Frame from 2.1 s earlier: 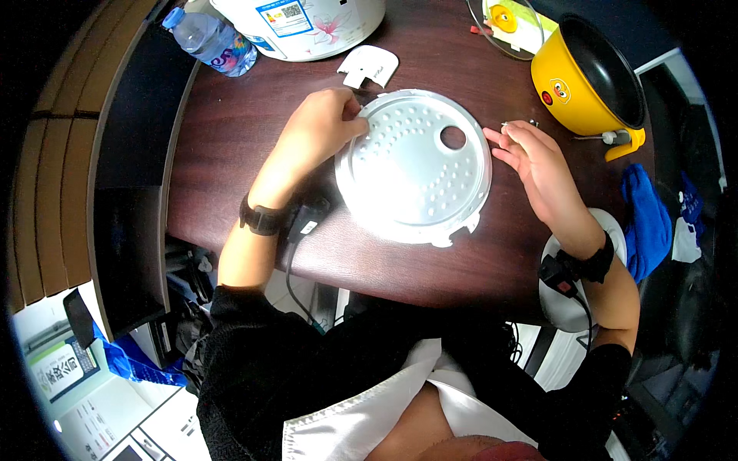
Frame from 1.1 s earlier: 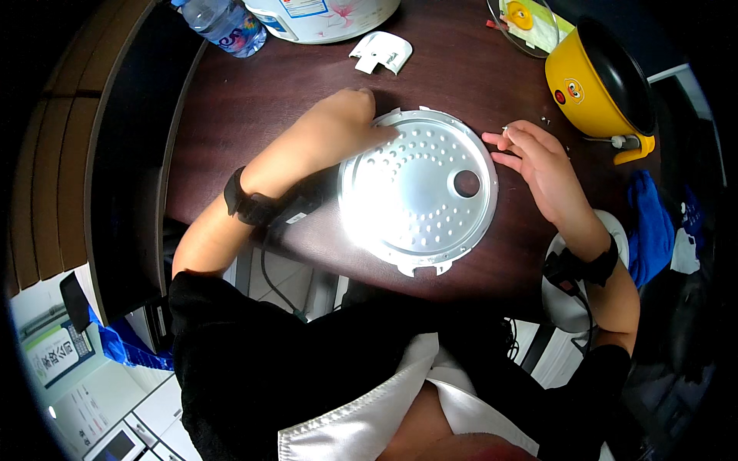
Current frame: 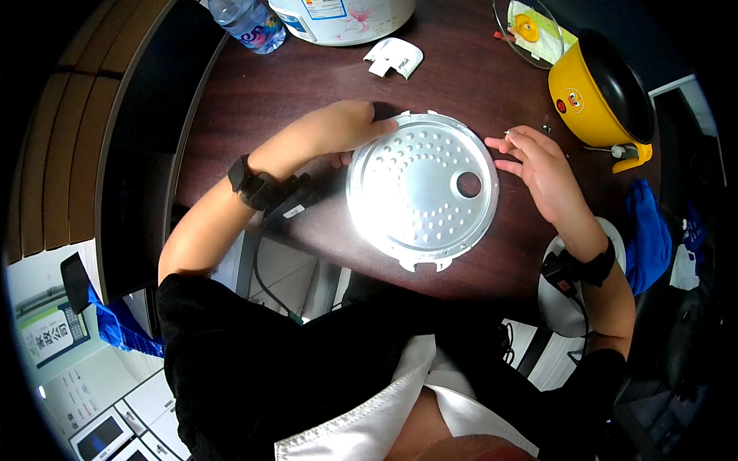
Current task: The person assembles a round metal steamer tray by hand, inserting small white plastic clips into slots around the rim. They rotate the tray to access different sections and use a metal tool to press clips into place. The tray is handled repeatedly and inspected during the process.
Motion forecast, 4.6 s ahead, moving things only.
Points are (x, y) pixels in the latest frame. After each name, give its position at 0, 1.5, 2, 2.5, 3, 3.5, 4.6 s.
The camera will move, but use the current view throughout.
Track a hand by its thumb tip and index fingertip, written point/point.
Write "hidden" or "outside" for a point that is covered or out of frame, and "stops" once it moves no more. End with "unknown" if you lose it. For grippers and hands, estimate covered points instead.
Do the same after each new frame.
round dimpled metal lid plate with white plastic rim: (423, 188) (445, 159) (470, 151) (481, 145) (472, 137) (457, 139) (460, 146)
small silver screw: (507, 133) (539, 114) (570, 114) (577, 102) (570, 88) (451, 70) (451, 73)
left hand: (397, 126)/(362, 143) (453, 96)/(432, 73) (469, 88)/(456, 74) (463, 97)/(470, 67) (449, 84)/(457, 74) (441, 80)/(448, 76) (444, 85)/(452, 91)
right hand: (512, 132)/(502, 138) (544, 117)/(532, 121) (575, 118)/(559, 116) (582, 107)/(566, 109) (574, 90)/(562, 90) (462, 72)/(474, 74) (456, 73)/(468, 77)

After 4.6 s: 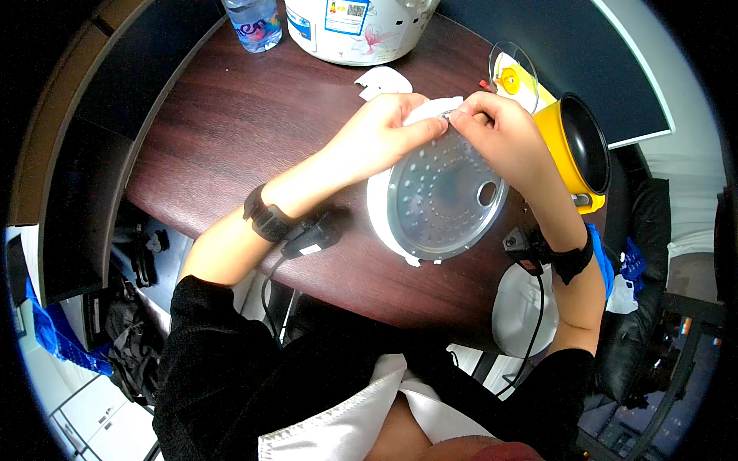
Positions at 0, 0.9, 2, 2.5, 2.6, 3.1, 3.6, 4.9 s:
round dimpled metal lid plate with white plastic rim: (444, 187) (437, 173) (436, 172) (437, 169) (432, 171) (431, 165) (437, 145) (449, 144)
small silver screw: (447, 116) (480, 206) (443, 212) (453, 200) (457, 198) (481, 165) (460, 175) (454, 187)
left hand: (443, 128)/(444, 133) (423, 113)/(429, 120) (416, 142)/(403, 117) (414, 130)/(411, 107) (409, 138)/(398, 110) (404, 132)/(397, 104) (404, 106)/(400, 95) (419, 117)/(414, 87)
right hand: (454, 117)/(461, 122) (484, 204)/(493, 202) (449, 214)/(461, 213) (452, 204)/(462, 210) (457, 200)/(464, 206) (484, 165)/(477, 172) (462, 177)/(458, 182) (454, 191)/(456, 191)

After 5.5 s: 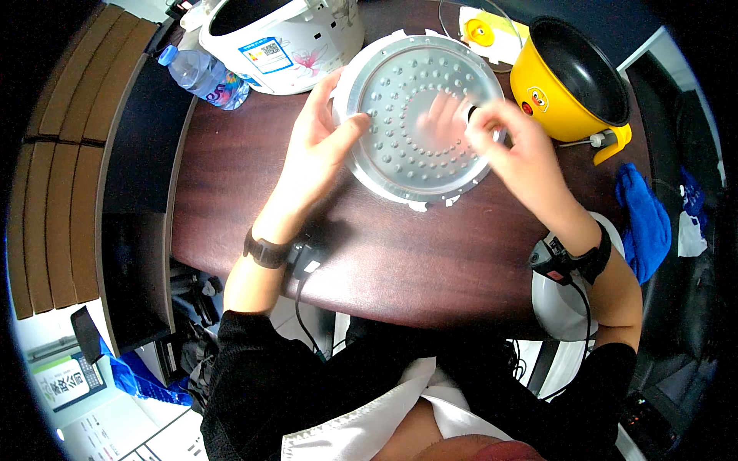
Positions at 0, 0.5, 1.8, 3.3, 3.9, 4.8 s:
round dimpled metal lid plate with white plastic rim: (421, 118) (425, 115) (416, 119) (411, 119) (396, 77) (398, 89)
small silver screw: hidden hidden hidden (473, 125) (429, 156) (435, 152)
left hand: (367, 120)/(355, 70) (362, 121)/(350, 67) (346, 92)/(352, 76) (344, 87)/(357, 88) (298, 63)/(320, 57) (314, 82)/(335, 79)
right hand: (469, 135)/(472, 133) (514, 93)/(508, 94) (497, 122)/(498, 117) (475, 127)/(482, 122) (439, 164)/(439, 151) (442, 161)/(441, 150)

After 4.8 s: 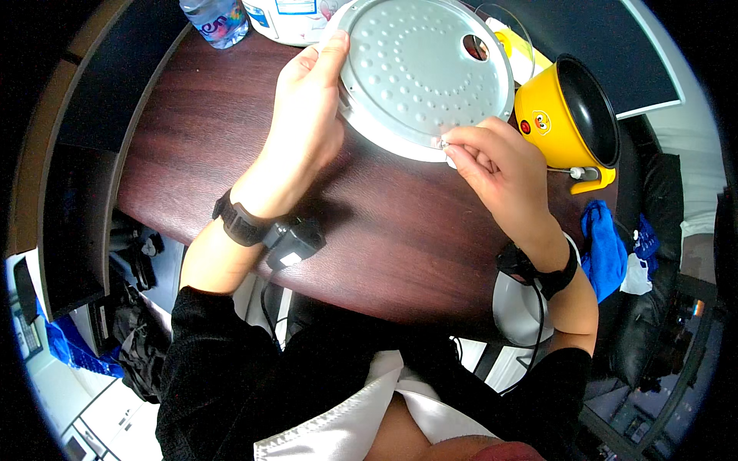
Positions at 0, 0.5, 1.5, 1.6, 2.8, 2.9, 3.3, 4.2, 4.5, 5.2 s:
round dimpled metal lid plate with white plastic rim: (424, 71) (424, 71) (425, 75) (423, 72) (433, 56) (435, 55) (445, 46) (437, 47) (433, 44) (422, 51)
small silver screw: (444, 143) (445, 143) (442, 151) (441, 148) (462, 133) (463, 133) (474, 125) (471, 123) (472, 122) (456, 127)
left hand: (341, 36)/(361, 41) (341, 37)/(361, 42) (357, 42)/(367, 40) (356, 42)/(366, 40) (372, 54)/(365, 37) (377, 54)/(373, 38) (413, 86)/(392, 43) (412, 81)/(390, 42) (420, 100)/(420, 75) (426, 121)/(430, 98)
right hand: (448, 153)/(451, 143) (452, 154)/(455, 142) (451, 159)/(458, 158) (451, 158)/(458, 157) (474, 122)/(462, 145) (476, 122)/(463, 144) (489, 114)/(475, 134) (491, 110)/(474, 128) (494, 110)/(473, 123) (479, 126)/(482, 131)

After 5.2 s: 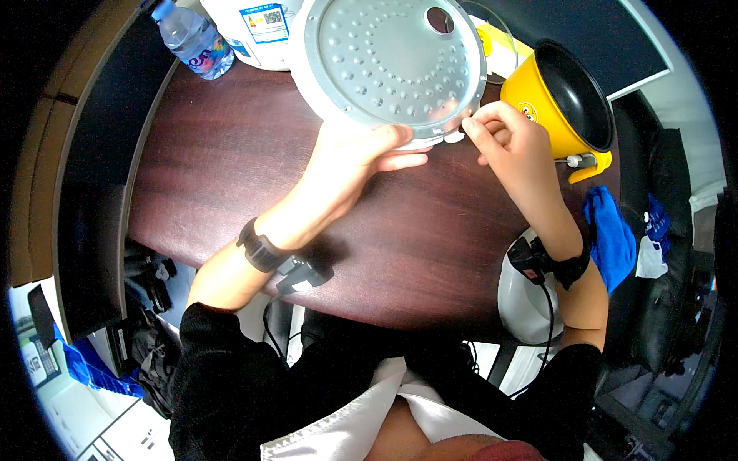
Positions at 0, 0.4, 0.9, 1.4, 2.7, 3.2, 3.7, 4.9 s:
round dimpled metal lid plate with white plastic rim: (393, 61) (396, 63) (410, 62) (409, 58) (390, 61) (391, 61) (360, 64) (401, 57)
small silver screw: (437, 131) (440, 134) (442, 130) (442, 126) (442, 123) (442, 116) (437, 116) (441, 136)
left hand: (405, 130)/(409, 106) (411, 135)/(414, 104) (421, 145)/(421, 118) (417, 145)/(418, 128) (415, 147)/(420, 122) (415, 146)/(420, 121) (416, 153)/(416, 126) (410, 136)/(415, 108)
right hand: (462, 127)/(467, 131) (446, 142)/(454, 133) (444, 134)/(457, 137) (450, 119)/(440, 145) (442, 119)/(443, 126) (445, 115)/(437, 142) (440, 114)/(435, 139) (519, 179)/(534, 191)

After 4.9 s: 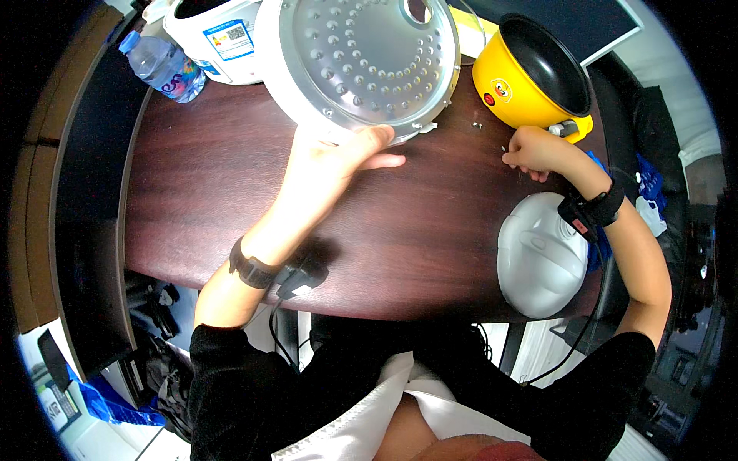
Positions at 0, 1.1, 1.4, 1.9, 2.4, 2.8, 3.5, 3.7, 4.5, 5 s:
round dimpled metal lid plate with white plastic rim: (364, 53) (383, 112) (401, 133) (404, 141) (406, 136) (391, 131) (414, 77) (416, 76) (428, 88) (422, 85)
small silver screw: (504, 158) (384, 3) outside (412, 5) (427, 17) (395, 27) (405, 43) (426, 49) (428, 45) (421, 44)
left hand: (385, 130)/(386, 102) (336, 133)/(348, 118) (349, 123)/(357, 99) (374, 109)/(365, 92) (367, 105)/(352, 76) (360, 98)/(345, 74) (400, 74)/(387, 5) (413, 75)/(400, 9) (414, 70)/(402, 12) (407, 69)/(399, 19)
right hand: (503, 157)/(520, 167) (398, 2)/(398, 12) (409, 1)/(409, 10) (420, 7)/(423, 16) (429, 16)/(435, 30) (405, 28)/(409, 26) (415, 60)/(426, 49) (434, 63)/(443, 52) (439, 56)/(456, 43) (435, 63)/(448, 49)

